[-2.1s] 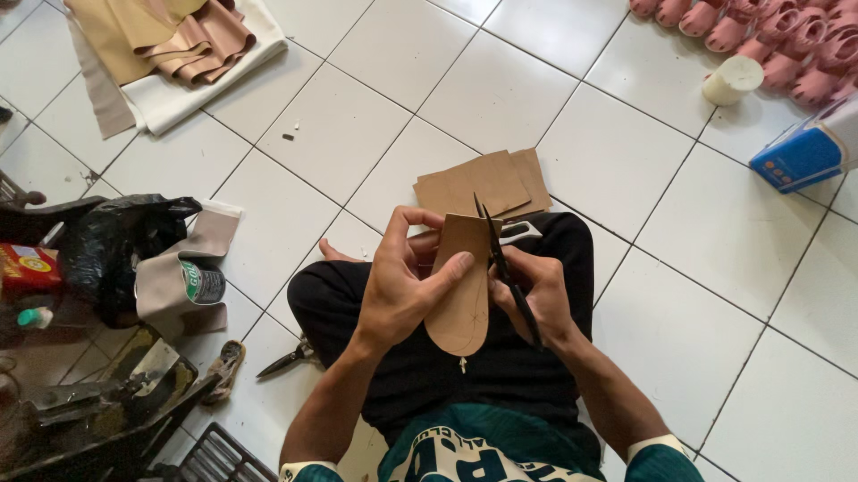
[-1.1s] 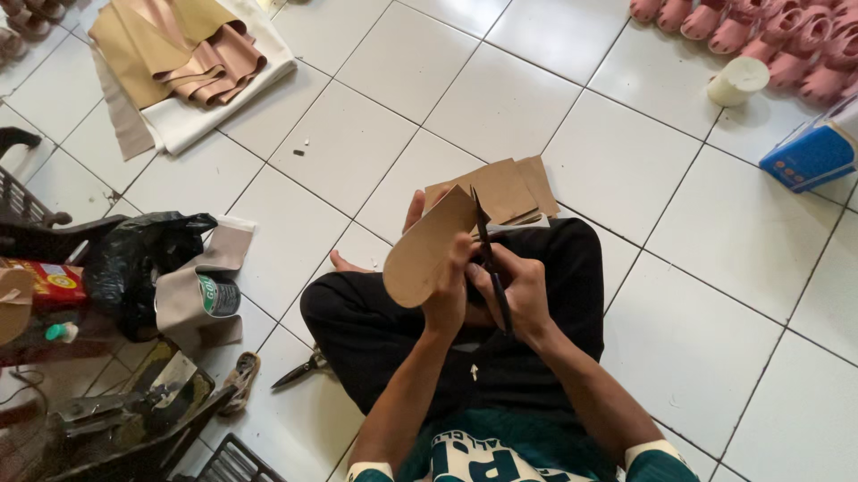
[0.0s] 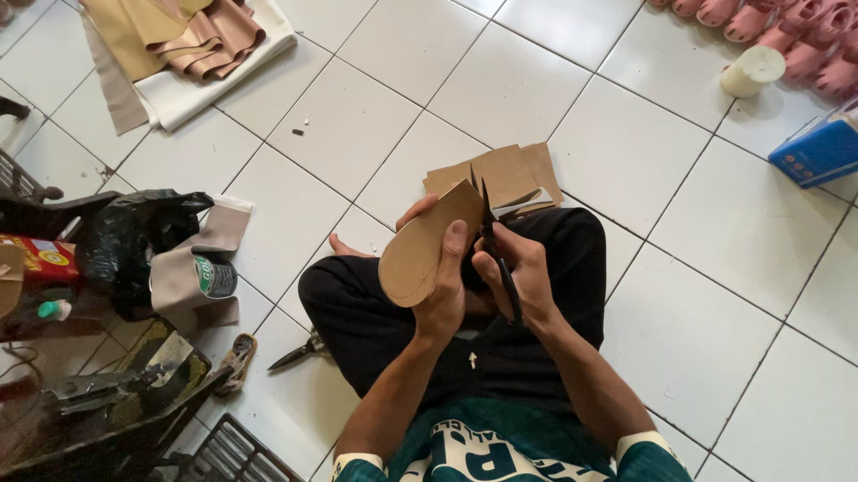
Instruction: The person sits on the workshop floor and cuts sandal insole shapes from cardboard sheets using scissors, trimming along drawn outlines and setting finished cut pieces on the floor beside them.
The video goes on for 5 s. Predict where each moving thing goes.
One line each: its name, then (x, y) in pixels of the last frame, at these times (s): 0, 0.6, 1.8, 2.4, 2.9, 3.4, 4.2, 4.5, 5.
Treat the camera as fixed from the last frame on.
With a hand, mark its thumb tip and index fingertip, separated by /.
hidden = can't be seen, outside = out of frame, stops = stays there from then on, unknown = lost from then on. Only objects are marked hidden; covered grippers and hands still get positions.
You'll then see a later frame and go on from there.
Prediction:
cardboard insole: (429, 244) (424, 241) (418, 230) (416, 225) (415, 216) (417, 216) (412, 208) (411, 203) (411, 193)
left hand: (456, 224)/(435, 199) (456, 227)/(444, 192) (457, 221)/(448, 192) (456, 222)/(450, 196) (455, 220)/(450, 194) (457, 223)/(452, 212) (451, 222)/(449, 212) stops

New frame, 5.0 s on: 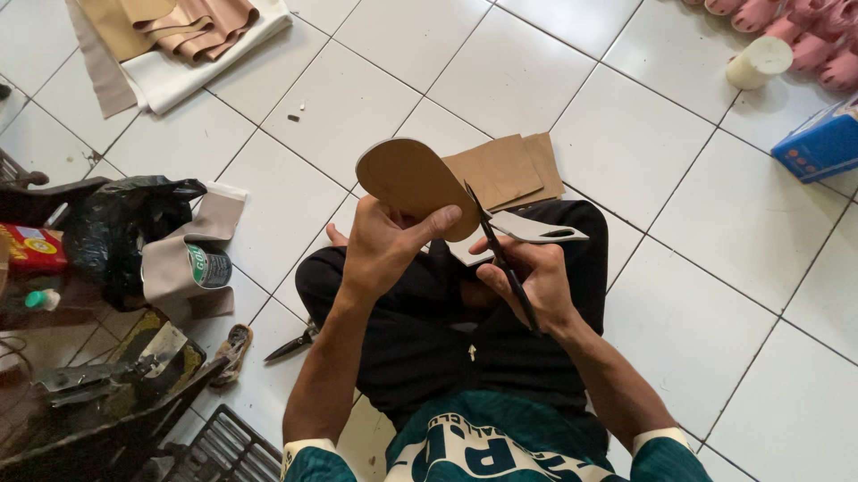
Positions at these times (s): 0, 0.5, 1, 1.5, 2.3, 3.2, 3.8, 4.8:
black scissors: (499, 256) (500, 258) (509, 241) (492, 250) (510, 254) (600, 268) (542, 274) (564, 260)
cardboard insole: (417, 187) (418, 185) (398, 195) (400, 233) (400, 243) (508, 262) (496, 277) (474, 254)
left hand: (455, 213)/(450, 203) (452, 215)/(447, 212) (435, 204)/(434, 194) (424, 226)/(430, 209) (434, 243)/(418, 222) (512, 236)/(516, 216) (502, 252)/(505, 239) (476, 225)/(470, 200)
right hand: (477, 269)/(476, 253) (475, 272)/(480, 259) (482, 255)/(486, 237) (466, 280)/(486, 231) (479, 284)/(496, 244) (564, 280)/(586, 251) (529, 310)/(552, 271) (540, 271)/(541, 256)

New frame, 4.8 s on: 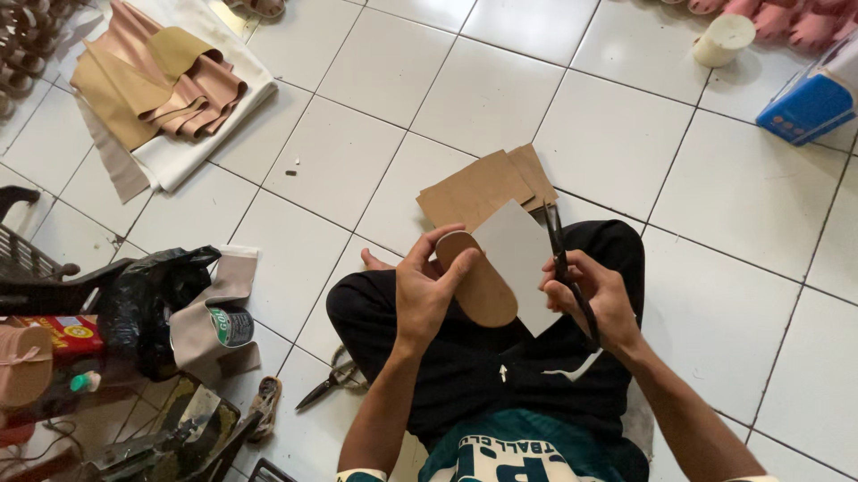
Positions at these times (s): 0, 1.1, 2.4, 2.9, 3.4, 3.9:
black scissors: (564, 270) (537, 243) (613, 273) (643, 282) (666, 288) (618, 334)
cardboard insole: (476, 280) (480, 275) (384, 195) (398, 200) stops
cardboard sheet with insole-shaped hole: (519, 261) (519, 261) (519, 261) (546, 249) (548, 259) (612, 264)
left hand: (472, 253)/(463, 229) (478, 263)/(469, 235) (420, 193)/(385, 174) (509, 195)/(492, 187) (542, 298)/(547, 262) (511, 266)/(513, 248)
right hand: (543, 286)/(543, 270) (503, 267)/(514, 243) (587, 277)/(591, 266) (618, 283)/(623, 273) (643, 283)/(650, 275) (602, 342)/(596, 328)

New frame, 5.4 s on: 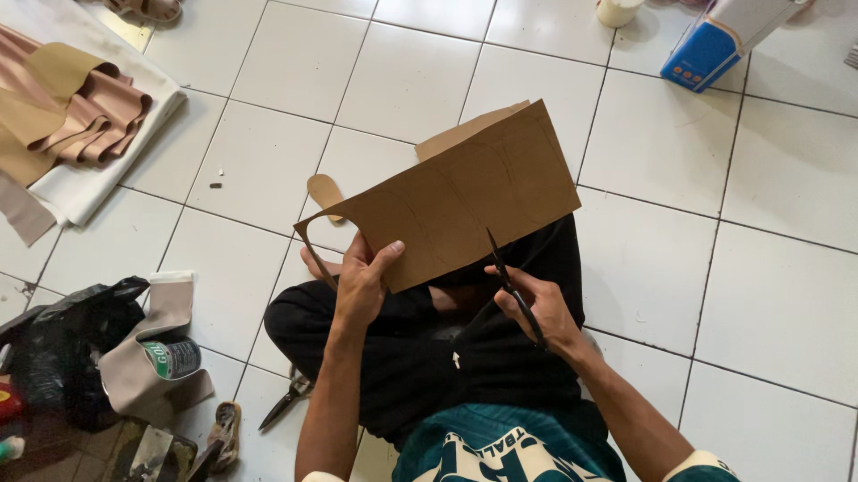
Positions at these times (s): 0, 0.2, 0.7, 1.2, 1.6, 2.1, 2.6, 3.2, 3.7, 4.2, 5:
black scissors: (511, 287) (508, 287) (511, 288) (510, 293) (514, 292) (514, 298) (520, 305) (532, 307) (510, 286) (456, 274) (459, 274)
cardboard sheet with insole-shaped hole: (449, 204) (450, 205) (450, 212) (458, 220) (452, 238) (467, 252) (474, 255) (478, 273) (381, 211) (365, 203) (371, 205)
left hand: (397, 245)/(392, 219) (398, 246)/(392, 218) (405, 248)/(397, 221) (411, 262)/(404, 236) (414, 263)/(411, 241) (423, 272)/(419, 247) (431, 275)/(429, 253) (452, 290)/(452, 269) (392, 227)/(381, 217) (380, 219)/(375, 209) (392, 221)/(383, 201)
right hand: (495, 299)/(490, 273) (494, 299)/(489, 271) (495, 299)/(495, 297) (492, 298)/(487, 287) (497, 304)/(495, 298) (498, 305)/(493, 286) (502, 305)/(502, 294) (511, 291)/(506, 279) (498, 293)/(494, 281) (437, 282)/(433, 259) (443, 282)/(445, 284)

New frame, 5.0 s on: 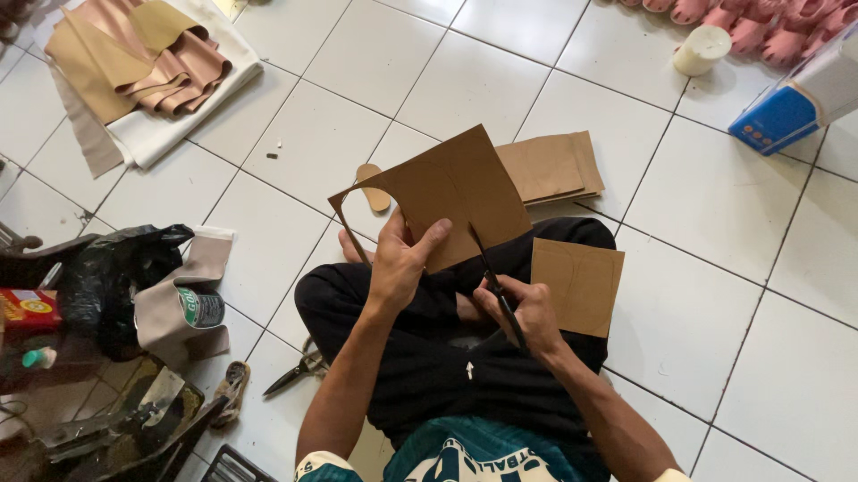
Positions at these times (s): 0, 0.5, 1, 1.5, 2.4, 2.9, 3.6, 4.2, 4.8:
black scissors: (496, 287) (503, 284) (504, 285) (501, 287) (507, 287) (516, 292) (507, 290) stops
cardboard sheet with insole-shaped hole: (440, 201) (451, 211) (454, 212) (449, 211) (459, 220) (464, 233) (455, 236) (455, 241) (456, 254)
left hand: (445, 222)/(438, 201) (460, 231)/(453, 211) (463, 230)/(456, 210) (453, 224)/(452, 212) (457, 215)/(454, 205) (466, 220)/(467, 223) (455, 215)/(458, 218) (456, 220)/(457, 230) (461, 232)/(462, 239)
right hand: (479, 291)/(480, 294) (483, 286)/(482, 281) (486, 286)/(486, 290) (481, 279)/(480, 258) (486, 277)/(487, 262) (492, 283)/(489, 263) (481, 275)/(481, 253) (481, 277)/(480, 256) (488, 277)/(485, 262)

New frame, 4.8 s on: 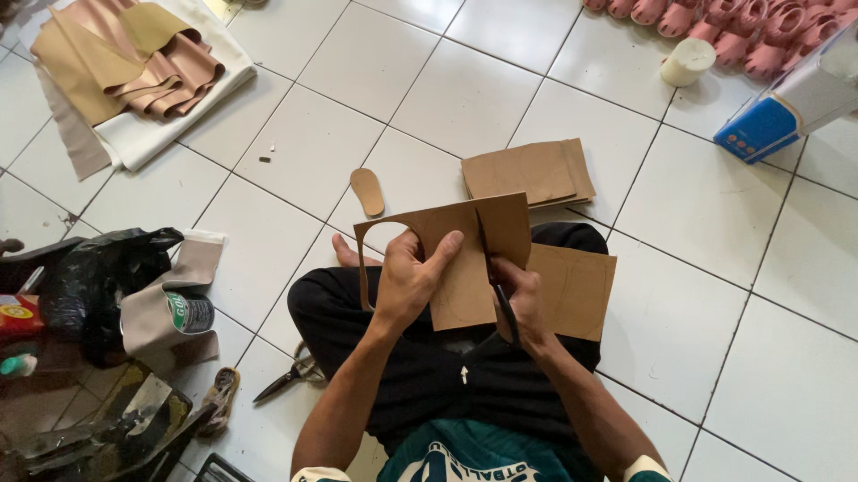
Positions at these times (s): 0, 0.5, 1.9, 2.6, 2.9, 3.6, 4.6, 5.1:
black scissors: (500, 295) (503, 289) (508, 291) (505, 273) (484, 264) (476, 264) (490, 264) (484, 267)
cardboard sheet with insole-shaped hole: (452, 258) (454, 265) (447, 266) (450, 233) (434, 205) (423, 224) stops
left hand: (457, 236)/(458, 243) (463, 245)/(458, 252) (470, 252)/(460, 250) (422, 210)/(458, 211) (457, 234)/(423, 203) (443, 242)/(458, 244) (445, 239)/(441, 218) (450, 234)/(431, 206)
right hand: (483, 281)/(479, 267) (482, 278)/(479, 269) (485, 281)/(487, 273) (487, 266)/(489, 264) (466, 252)/(466, 248) (459, 251)/(461, 237) (468, 261)/(473, 255) (463, 254)/(466, 235)

